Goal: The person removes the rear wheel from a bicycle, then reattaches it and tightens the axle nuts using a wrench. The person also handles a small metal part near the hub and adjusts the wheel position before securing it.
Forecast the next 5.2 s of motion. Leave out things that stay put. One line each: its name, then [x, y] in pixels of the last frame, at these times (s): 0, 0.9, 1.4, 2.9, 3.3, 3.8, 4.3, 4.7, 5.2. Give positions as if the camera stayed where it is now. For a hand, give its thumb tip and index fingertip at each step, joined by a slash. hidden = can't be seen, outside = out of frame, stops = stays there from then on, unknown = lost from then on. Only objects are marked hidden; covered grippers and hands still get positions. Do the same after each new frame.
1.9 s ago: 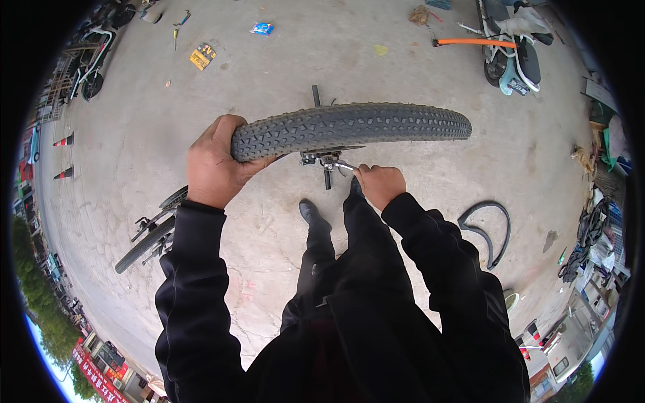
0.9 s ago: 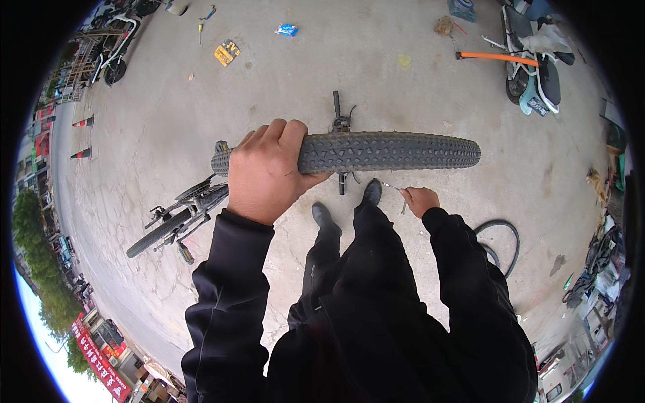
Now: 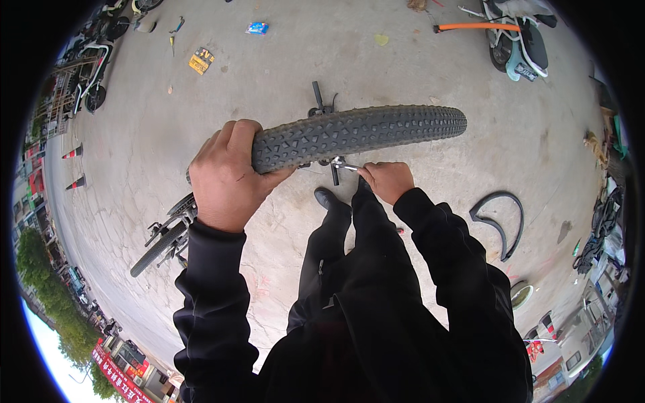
silver wrench: [352, 168] [347, 165] [348, 162] [349, 161] [374, 160] [352, 161] [354, 161] [357, 161] hidden
bicycle wheel with knobby tire: [338, 135] [316, 138] [324, 137] [309, 144] [288, 147] [265, 153] [267, 152] [263, 155] [287, 155]
left hand: [285, 161]/[258, 136] [256, 167]/[227, 139] [255, 165]/[230, 146] [253, 166]/[227, 148] [263, 164]/[232, 150] [268, 159]/[238, 146] [275, 161]/[242, 149] [270, 159]/[240, 147] [266, 167]/[238, 152]
right hand: [362, 172]/[375, 175] [356, 170]/[371, 174] [360, 168]/[374, 172] [360, 163]/[374, 165] [383, 168]/[393, 169] [363, 169]/[376, 169] [363, 166]/[370, 165] [361, 165]/[369, 158] [360, 159]/[358, 147]

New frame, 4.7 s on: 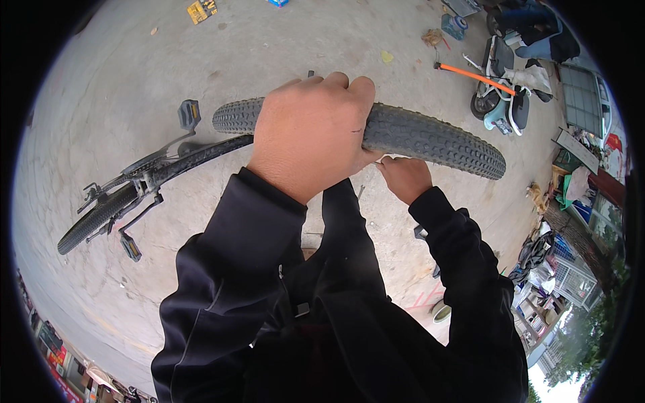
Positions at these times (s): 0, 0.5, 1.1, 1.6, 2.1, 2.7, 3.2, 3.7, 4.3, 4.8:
silver wrench: [376, 163] hidden hidden [365, 174] [365, 162] hidden hidden hidden hidden hidden
bicycle wheel with knobby tire: [375, 128] [398, 140] [411, 154] [422, 147] [404, 132] [365, 125] [357, 123] [375, 129] [391, 136] [390, 132]
left hand: [371, 136]/[351, 105] [360, 141]/[353, 110] [342, 145]/[342, 109] [362, 141]/[360, 109] [381, 137]/[364, 106] [392, 138]/[373, 111] [388, 140]/[376, 113] [390, 144]/[377, 115] [383, 149]/[375, 115] [365, 159]/[355, 127]
right hand: [381, 168]/[388, 164] [379, 163]/[379, 150] [365, 170]/[366, 165] [369, 180]/[373, 181] [383, 175]/[385, 172] [375, 165]/[376, 163] [378, 160]/[376, 154] [372, 153]/[369, 148] [372, 153]/[371, 142] [375, 170]/[374, 165]

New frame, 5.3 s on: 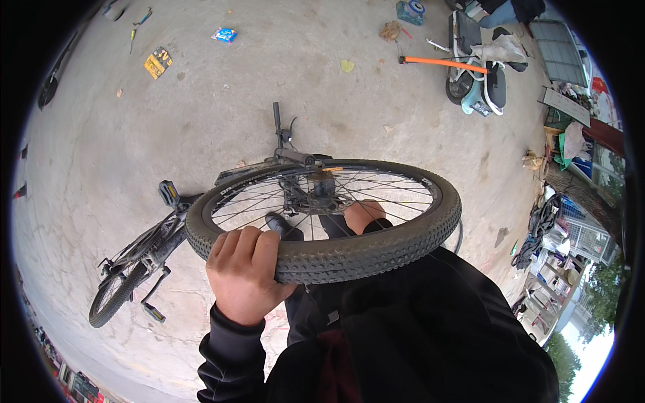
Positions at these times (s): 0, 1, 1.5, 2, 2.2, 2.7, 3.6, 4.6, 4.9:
silver wrench: hidden [337, 203] [348, 206] [359, 209] [364, 210] [428, 145] [325, 155] [319, 167] [317, 161]
bicycle wheel with knobby tire: [324, 214] [338, 207] [344, 205] [348, 206] [350, 209] [378, 228] [354, 222] [327, 213] [327, 225]
left hand: [289, 263]/[272, 244] [287, 266]/[254, 245] [263, 254]/[242, 233] [261, 247]/[237, 234] [263, 246]/[233, 224] [370, 244]/[319, 226] [394, 233]/[346, 266] [422, 236]/[381, 273] [414, 226]/[382, 252]
right hand: [349, 213]/[348, 209] [342, 212]/[344, 213] [335, 211]/[336, 210] [338, 208]/[340, 204] [371, 211]/[375, 206] [434, 153]/[439, 165] [335, 151]/[340, 151] [323, 165]/[330, 166] [324, 160]/[332, 162]

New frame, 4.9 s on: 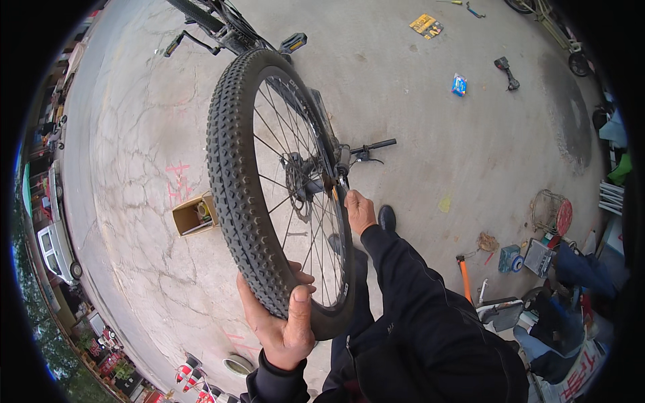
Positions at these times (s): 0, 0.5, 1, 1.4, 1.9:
silver wrench: [346, 185] [350, 184] [351, 180] [355, 173] [406, 197]
left hand: [300, 288]/[263, 260] [318, 288]/[275, 257] [325, 291]/[280, 265] [335, 289]/[290, 260] [326, 287]/[279, 273]
right hand: [348, 191]/[347, 201] [352, 189]/[351, 200] [353, 185]/[353, 206] [355, 182]/[356, 204] [400, 208]/[410, 216]

